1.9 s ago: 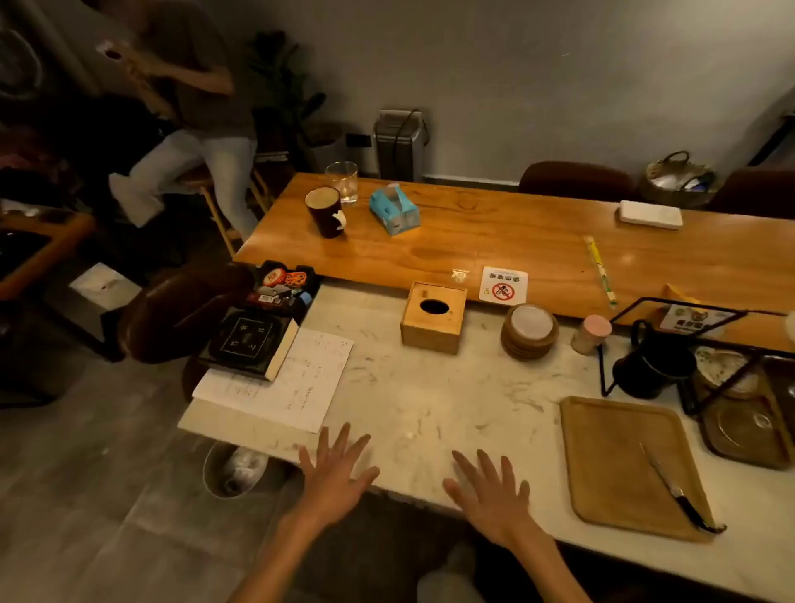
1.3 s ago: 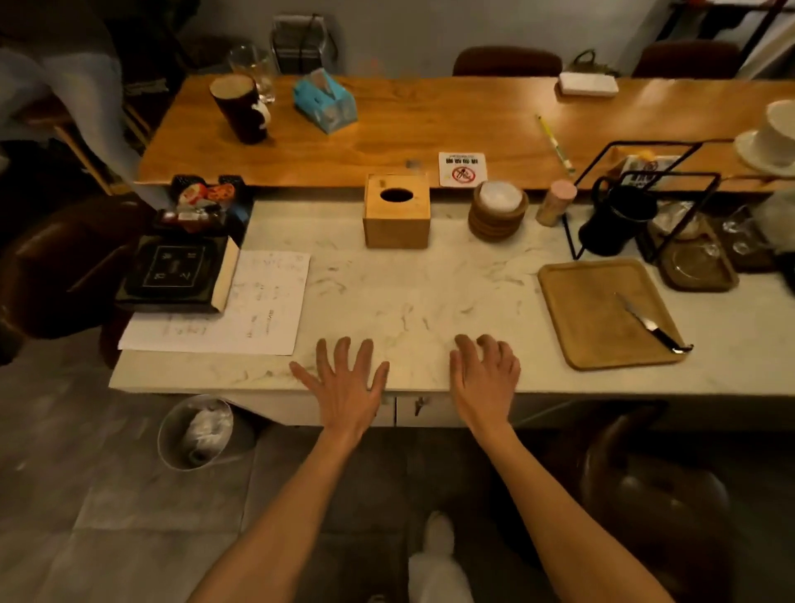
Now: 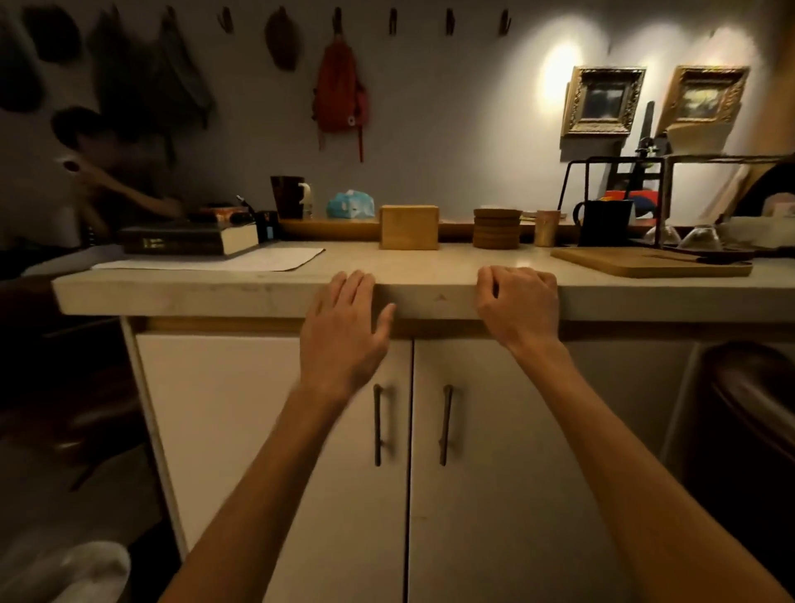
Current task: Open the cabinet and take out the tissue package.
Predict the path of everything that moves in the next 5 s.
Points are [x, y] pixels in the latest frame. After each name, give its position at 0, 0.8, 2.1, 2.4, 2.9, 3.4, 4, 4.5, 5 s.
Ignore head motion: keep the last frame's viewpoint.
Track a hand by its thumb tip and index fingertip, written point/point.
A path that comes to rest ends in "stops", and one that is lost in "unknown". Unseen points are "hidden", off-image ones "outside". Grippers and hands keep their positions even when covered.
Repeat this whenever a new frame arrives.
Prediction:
white cabinet door: [288, 472] [177, 585] outside outside outside outside outside [291, 503] [281, 444]
clear plastic bag: hidden hidden [261, 460] [260, 460] [277, 475] [276, 503] [277, 533] [521, 533] [465, 512]
stack of white tissues: hidden hidden [259, 465] [261, 462] [271, 474] [256, 491] [258, 519] [512, 515] [456, 481]
left hand: [387, 303]/[372, 279] [107, 561]/[174, 585] [110, 459]/[70, 357] [101, 455]/[71, 357] [94, 458]/[71, 360] [52, 435]/[13, 389] outside [389, 429]/[327, 380] [385, 395]/[342, 359]
right hand: [484, 268]/[481, 286] [193, 576]/[160, 528] [288, 456]/[291, 442] [239, 468]/[266, 431] [300, 522]/[283, 495] [267, 492]/[262, 446] [274, 524]/[268, 471] [529, 530]/[526, 477] [471, 488]/[470, 466]

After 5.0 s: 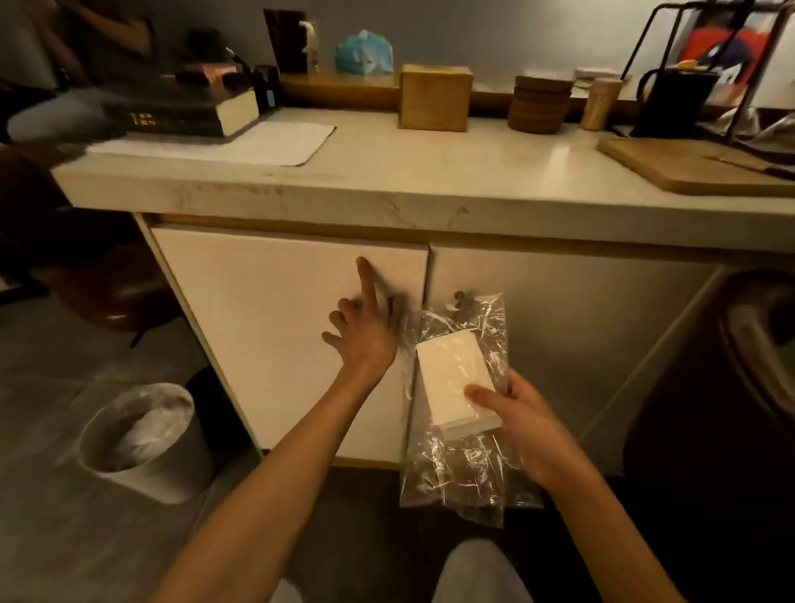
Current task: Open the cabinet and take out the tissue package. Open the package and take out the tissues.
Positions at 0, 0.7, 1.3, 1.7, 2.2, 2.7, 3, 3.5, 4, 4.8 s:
white cabinet door: [304, 342] outside hidden hidden hidden hidden hidden hidden hidden hidden
clear plastic bag: [462, 408] outside outside outside outside outside outside outside outside outside
stack of white tissues: [457, 383] outside outside outside outside outside outside outside outside outside
left hand: [399, 300]/[357, 264] outside outside outside outside outside outside outside outside outside
right hand: [469, 392]/[471, 371] outside outside outside outside outside outside outside outside outside

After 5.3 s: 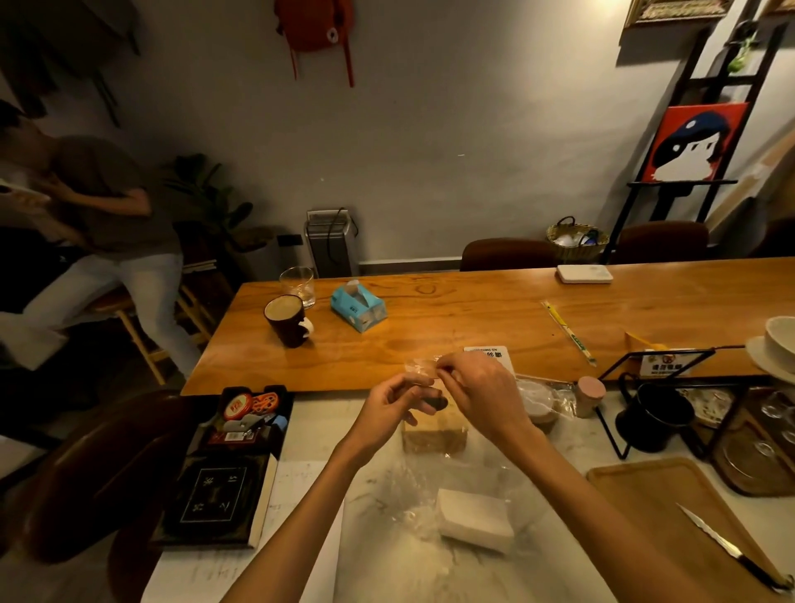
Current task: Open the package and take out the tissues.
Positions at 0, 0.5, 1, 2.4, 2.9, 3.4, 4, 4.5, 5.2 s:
clear plastic bag: [462, 460] [477, 449] [475, 449] [475, 422] [483, 436] [477, 438] [497, 484] [526, 488] [516, 492]
stack of white tissues: [473, 520] [473, 506] [479, 502] [494, 497] [503, 492] [496, 489] [510, 500] [491, 482] [479, 482]
left hand: [420, 385]/[427, 382] [416, 382]/[409, 354] [492, 398]/[504, 369] [542, 310]/[545, 308] [506, 350]/[509, 355] [512, 351]/[512, 349] [543, 424]/[518, 407] [569, 434]/[541, 417] [524, 436]/[515, 417]
right hand: [441, 370]/[440, 364] [539, 417]/[588, 373] [538, 418]/[572, 380] [537, 428]/[572, 386] [562, 429]/[541, 403] [521, 432]/[510, 385] [554, 569]/[515, 507] [474, 522]/[488, 514] [475, 499]/[474, 467]

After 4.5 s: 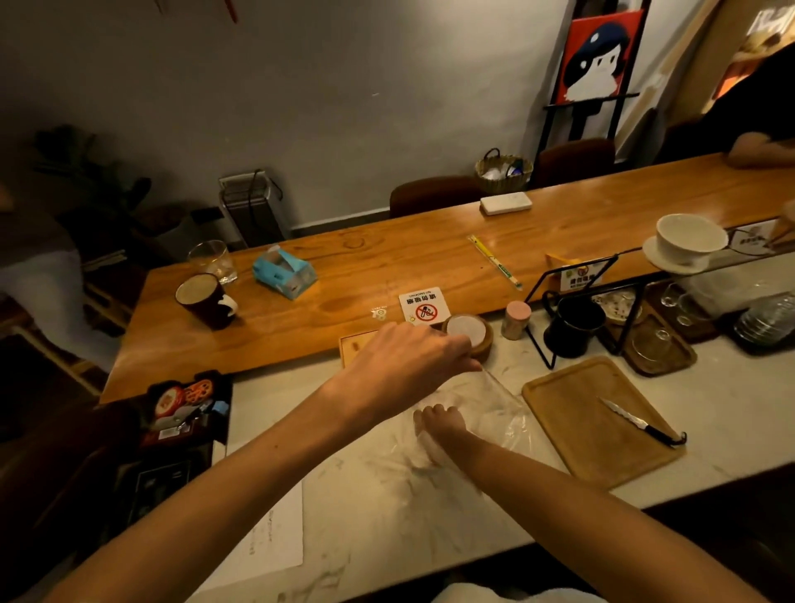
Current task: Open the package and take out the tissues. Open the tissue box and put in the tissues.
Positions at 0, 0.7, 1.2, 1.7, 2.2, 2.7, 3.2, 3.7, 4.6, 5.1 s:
clear plastic bag: [457, 416] [447, 421] [429, 411] [401, 399] [380, 440] [244, 389] [239, 425] [240, 421] [233, 424] [233, 424]
stack of white tissues: [435, 416] [426, 419] [401, 414] [400, 410] [499, 245] [470, 358] [464, 433] [468, 430] stops
left hand: [483, 359]/[459, 348] [442, 370]/[436, 353] [410, 343]/[413, 338] [392, 303]/[398, 298] [352, 317]/[362, 307] [219, 389]/[222, 357] [244, 581]/[255, 513] [282, 482]/[268, 469] [345, 362]/[349, 364] [347, 364]/[346, 357]
right hand: [424, 455]/[435, 445] [424, 435]/[420, 406] [391, 430]/[382, 396] [393, 386]/[370, 364] [512, 219]/[513, 146] [464, 349]/[465, 338] [456, 424]/[469, 408] [462, 414]/[486, 388] [405, 348]/[394, 357] [401, 350]/[395, 356]

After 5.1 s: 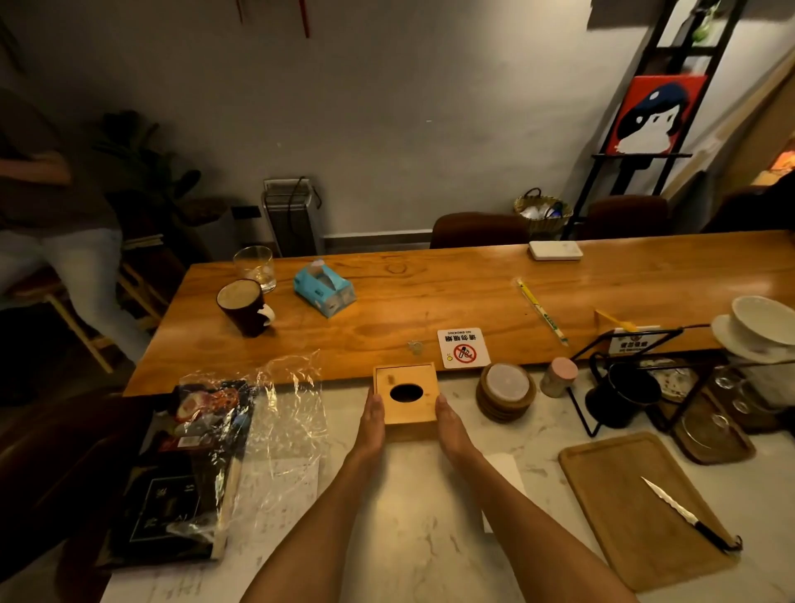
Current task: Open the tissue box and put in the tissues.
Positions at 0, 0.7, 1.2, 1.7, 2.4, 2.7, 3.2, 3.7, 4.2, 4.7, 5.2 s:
stack of white tissues: [503, 487] [503, 487] [503, 487] [503, 487] [503, 487] [503, 492] [517, 508] [542, 532] [541, 537] [541, 529] [541, 528]
wooden tissue box with hinged lid: [406, 402] [420, 503] stops
left hand: [378, 396]/[376, 387] [383, 506]/[378, 484] [385, 504]/[384, 486] [379, 501]/[383, 482] [516, 543]/[523, 543] [502, 509]/[509, 526] [509, 536]/[499, 524] [533, 550]/[528, 500] [532, 559]/[507, 486] [521, 552]/[512, 488] [523, 547]/[507, 487]
right hand: [439, 393]/[428, 395] [454, 508]/[441, 490] [423, 556]/[429, 481] [427, 463]/[425, 449] [486, 451]/[479, 432] [489, 486]/[482, 446] [526, 505]/[516, 469] [558, 562]/[562, 523] [545, 552]/[572, 497] [560, 550]/[581, 492] [556, 553]/[588, 499]

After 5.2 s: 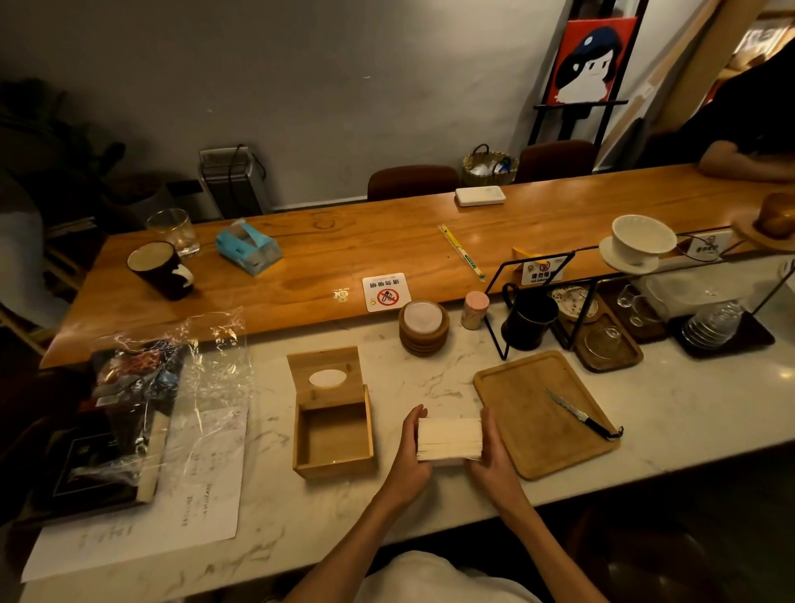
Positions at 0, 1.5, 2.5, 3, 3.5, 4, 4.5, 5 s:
stack of white tissues: [448, 439] [456, 433] [331, 421] [336, 435] [339, 436] [342, 444] stops
wooden tissue box with hinged lid: [333, 434] [336, 431] [348, 429] [348, 427] [348, 429] [353, 433] stops
left hand: [435, 457]/[421, 409] [301, 423]/[287, 402] [303, 437]/[296, 418] [297, 437]/[295, 414] [306, 443]/[300, 412] [305, 437]/[299, 409] [303, 435]/[307, 415] [303, 434]/[306, 414]
right hand: [457, 455]/[491, 410] [462, 436]/[453, 422] [328, 421]/[310, 390] [331, 438]/[318, 413] [332, 441]/[329, 420] [334, 441]/[342, 432] [340, 446]/[335, 435] [341, 445]/[334, 441]

